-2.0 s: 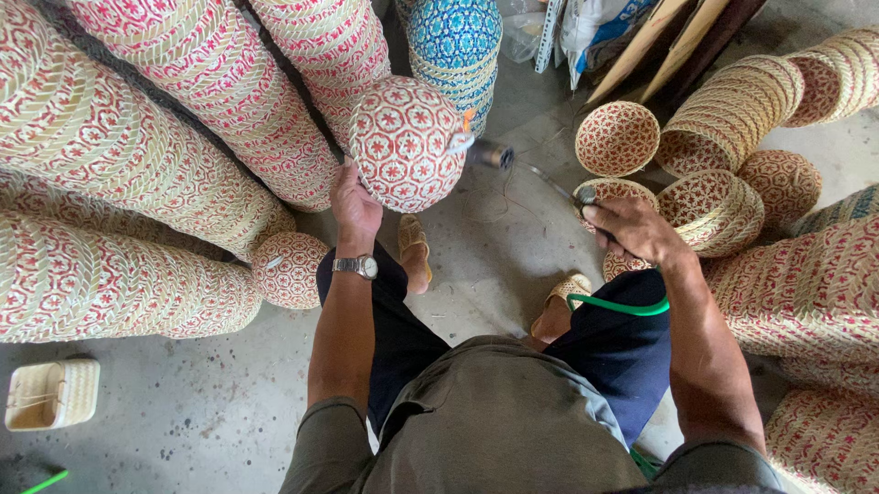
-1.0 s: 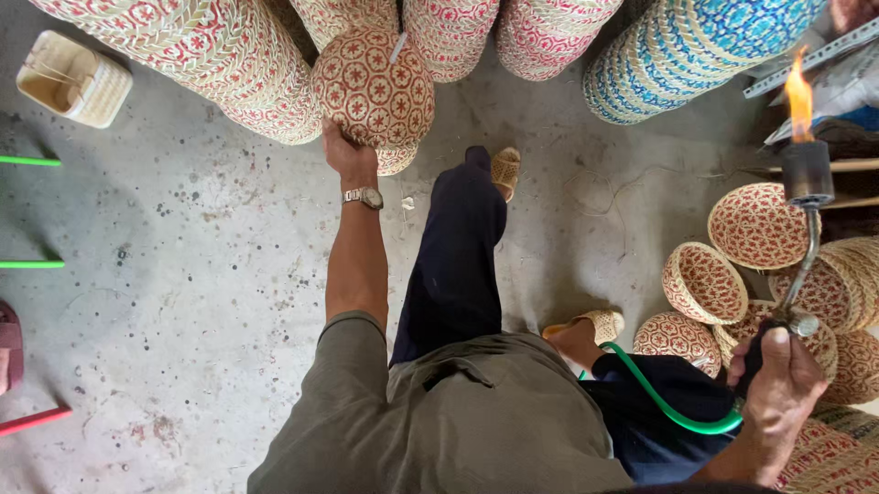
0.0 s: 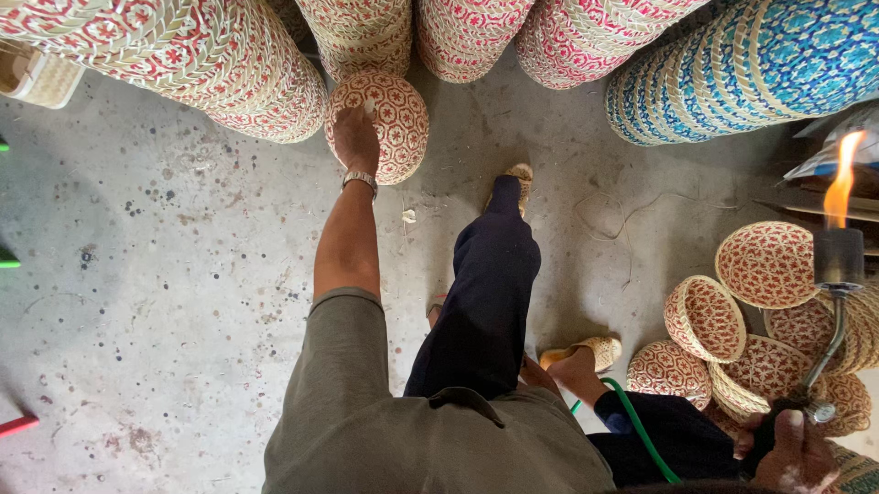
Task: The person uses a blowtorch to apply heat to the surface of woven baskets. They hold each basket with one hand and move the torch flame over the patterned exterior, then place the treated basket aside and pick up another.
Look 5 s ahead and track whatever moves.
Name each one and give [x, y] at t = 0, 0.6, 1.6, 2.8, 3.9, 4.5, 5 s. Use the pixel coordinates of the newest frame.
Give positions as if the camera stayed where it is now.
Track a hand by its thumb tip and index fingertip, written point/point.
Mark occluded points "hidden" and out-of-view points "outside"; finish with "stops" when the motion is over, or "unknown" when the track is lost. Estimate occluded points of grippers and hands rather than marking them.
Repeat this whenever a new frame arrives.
gas blowtorch with green hose: [830, 346] [815, 356] [788, 368] [699, 330] [686, 315] [682, 306] [685, 302]
red patterned woven dome basket: [378, 126] [403, 124] stops
red patterned woven dome basket: [706, 318] [706, 318] [706, 318] [716, 345] [777, 296] [778, 317] outside
red patterned woven dome basket: [769, 265] [769, 265] [769, 265] [769, 265] [769, 265] [705, 294] [568, 139]
short stack of nested woven baskets: [764, 377] [764, 377] [764, 377] [764, 377] [764, 377] [764, 377] [766, 409]
left hand: [367, 117]/[365, 117] [428, 260]/[412, 221] [684, 334]/[700, 308] [673, 373]/[677, 363] [674, 363]/[673, 352] [674, 356]/[668, 343] [669, 354]/[666, 341]
right hand: [791, 409]/[769, 413] [776, 409]/[747, 416] [705, 396]/[711, 402] [710, 391]/[755, 382] [759, 333]/[793, 356] [701, 331]/[707, 344] [752, 401]/[801, 452]

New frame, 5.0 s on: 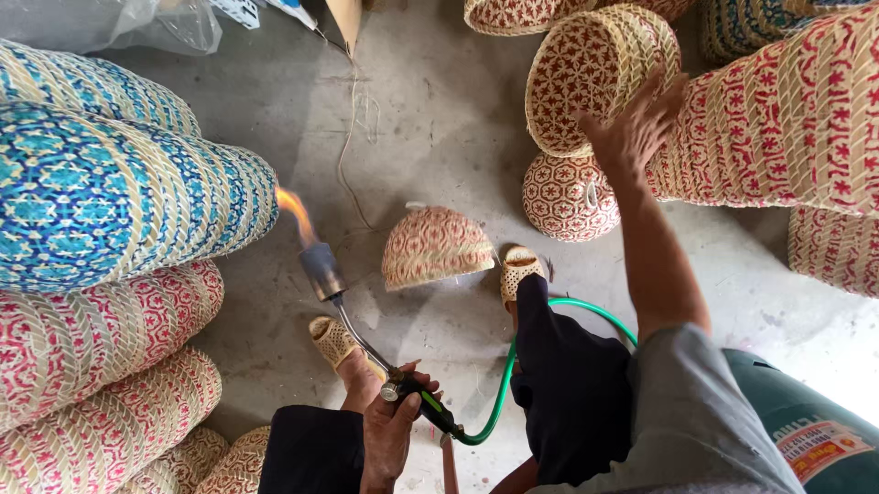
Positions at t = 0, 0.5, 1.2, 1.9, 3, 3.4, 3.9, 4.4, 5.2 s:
gas blowtorch with green hose: [365, 349] [371, 343] [364, 357] [320, 394] [365, 324] [339, 303] [356, 323] outside outside
red patterned woven dome basket: [438, 268] [438, 268] [438, 268] [438, 268] [363, 373] [369, 377] [294, 362] outside outside
short stack of nested woven baskets: [602, 80] [513, 139] [563, 196] [430, 192] [439, 211] stops
left hand: [416, 395]/[414, 365] [417, 391]/[420, 363] [410, 400]/[411, 372] [385, 418]/[374, 388] [391, 351]/[341, 348] [373, 362]/[340, 365] [335, 368]/[327, 361] outside outside
right hand: [581, 111]/[666, 68] [542, 140]/[550, 99] [571, 205]/[574, 202] [457, 214]/[454, 208] [404, 376]/[421, 370] [391, 354]/[407, 340] [403, 363]/[412, 335] outside outside

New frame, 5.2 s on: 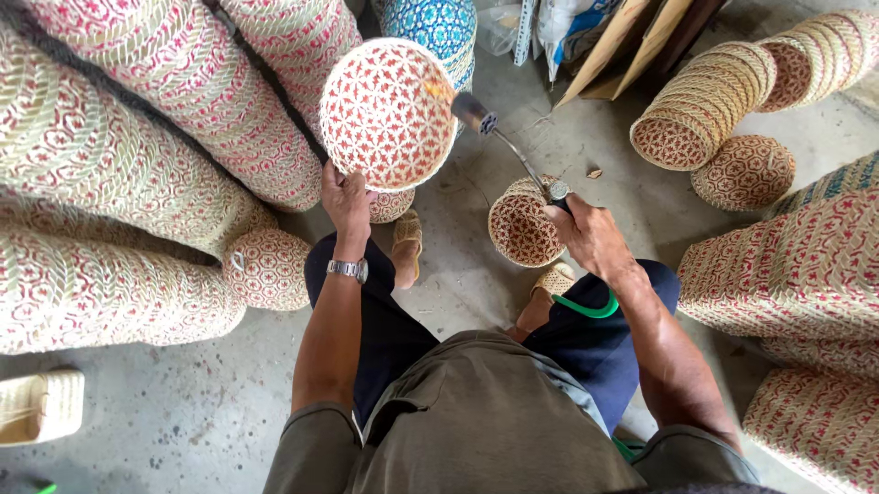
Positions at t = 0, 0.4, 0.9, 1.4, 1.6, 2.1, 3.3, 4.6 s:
gas blowtorch with green hose: [529, 167] [535, 160] [534, 172] [559, 156] [556, 139] [550, 148] [475, 217] [516, 177]
red patterned woven dome basket: [389, 114] [413, 130] [433, 131] [434, 146] [470, 170] [491, 232] [389, 145] [413, 156]
left hand: [359, 171]/[340, 149] [367, 168]/[369, 162] [390, 169]/[390, 160] [423, 205]/[407, 186] [459, 228]/[441, 215] [448, 212]/[441, 189] [381, 206]/[360, 193] [379, 197]/[374, 187]
right hand: [548, 210]/[565, 216] [548, 199]/[567, 205] [546, 214]/[565, 221] [541, 207]/[561, 218] [524, 193]/[552, 203] [550, 207]/[570, 201] [506, 251]/[507, 229] [537, 217]/[546, 229]

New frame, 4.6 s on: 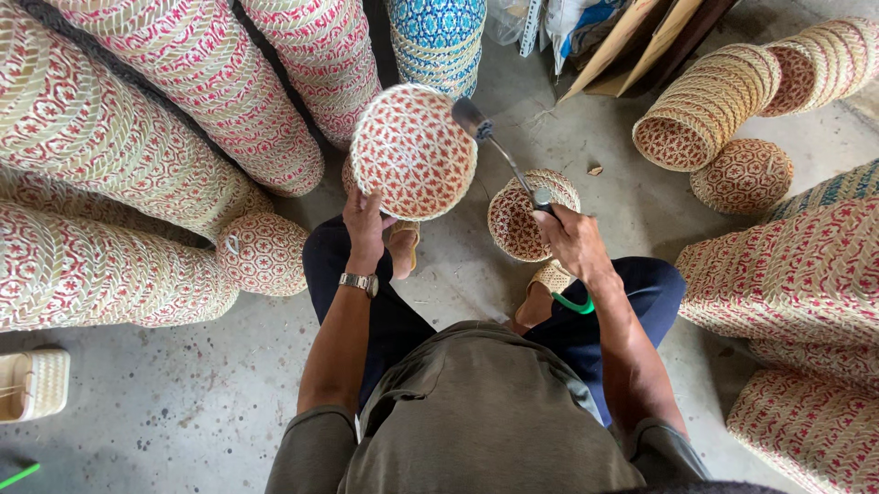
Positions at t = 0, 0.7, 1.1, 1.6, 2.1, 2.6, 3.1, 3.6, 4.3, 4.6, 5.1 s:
gas blowtorch with green hose: [518, 174] [562, 174] [559, 175] [556, 177] [561, 175] [555, 174] [553, 167] [549, 184] [553, 183] [555, 176] [540, 153]
red patterned woven dome basket: [413, 151] [407, 134] [417, 118] [442, 117] [443, 140] [416, 130] [391, 117] [393, 102] [382, 92] [386, 108] [407, 117]
left hand: [378, 191]/[374, 180] [353, 127]/[346, 111] [388, 67]/[385, 48] [436, 94]/[418, 63] [413, 124]/[416, 108] [358, 114]/[367, 120] [315, 124]/[338, 109] [322, 130]/[344, 109] [300, 107]/[319, 91] [313, 102]/[319, 97] [358, 115]/[368, 121]
right hand: [538, 215]/[546, 227] [580, 213]/[578, 238] [590, 217]/[583, 241] [582, 217]/[577, 244] [585, 211]/[578, 231] [583, 208]/[580, 235] [588, 208]/[578, 224] [579, 217]/[575, 242] [586, 218]/[579, 238] [594, 208]/[590, 238] [574, 184]/[569, 200]

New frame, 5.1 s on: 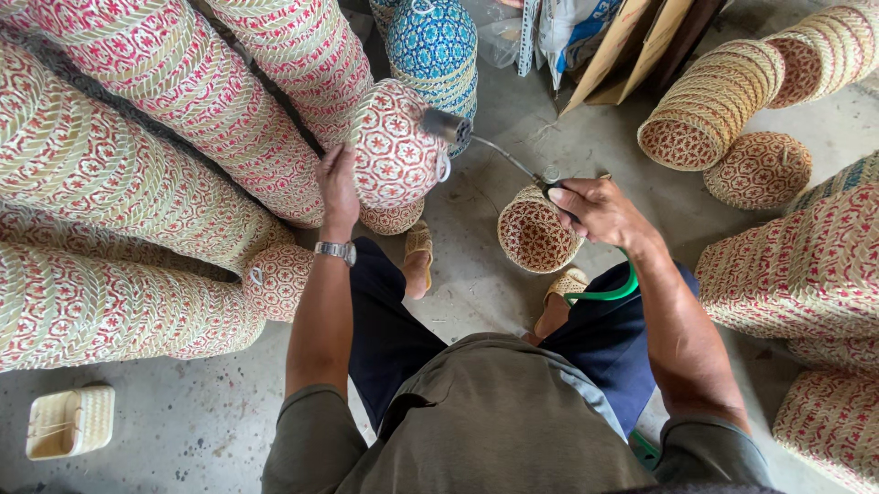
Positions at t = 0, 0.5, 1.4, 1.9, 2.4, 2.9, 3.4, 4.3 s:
gas blowtorch with green hose: [519, 166] [495, 213] [490, 203] [519, 152] [542, 159] [528, 161] [557, 159] [589, 166]
red patterned woven dome basket: [394, 144] [379, 141] [368, 139] [410, 155] [341, 155] [227, 242] [231, 277] [242, 275]
left hand: [348, 146]/[358, 151] [331, 159]/[345, 141] [323, 168]/[331, 156] [366, 161]/[374, 159] [292, 194]/[300, 177] [207, 297]/[204, 279] [218, 326]/[221, 312] [265, 269]/[214, 269]
right hand: [555, 192]/[553, 208] [534, 236]/[545, 253] [530, 232]/[540, 255] [553, 178]/[554, 197] [571, 197]/[573, 220] [549, 198]/[549, 216] [569, 193]/[570, 213] [594, 182]/[592, 206]

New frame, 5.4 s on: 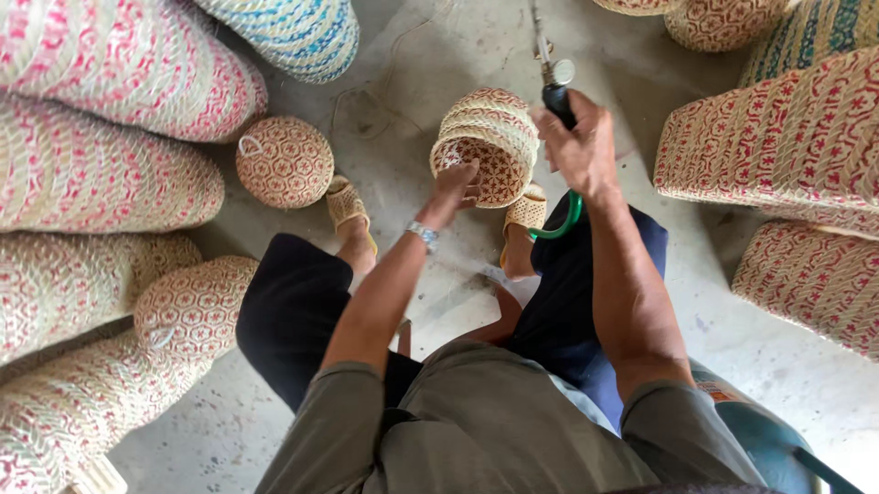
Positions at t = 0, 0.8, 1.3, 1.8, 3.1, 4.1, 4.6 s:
gas blowtorch with green hose: [545, 58] [513, 69] [455, 106] [472, 95] [416, 237] [416, 226] [429, 219]
short stack of nested woven baskets: [485, 147] [453, 174] [421, 200] [456, 224] stops
red patterned woven dome basket: [478, 170] [433, 198] [391, 235] [368, 198] [179, 234] [151, 193] [175, 230]
left hand: [475, 165]/[480, 169] [443, 168]/[435, 179] [416, 207]/[415, 206] [363, 217]/[363, 220] [67, 305]/[88, 254] [74, 282]/[85, 233] [23, 277]/[56, 256]
right hand: [537, 113]/[546, 124] [510, 139]/[535, 130] [441, 181]/[487, 159] [475, 150]/[500, 154] [471, 276]/[492, 276] [472, 269]/[490, 280] [482, 255]/[501, 274]

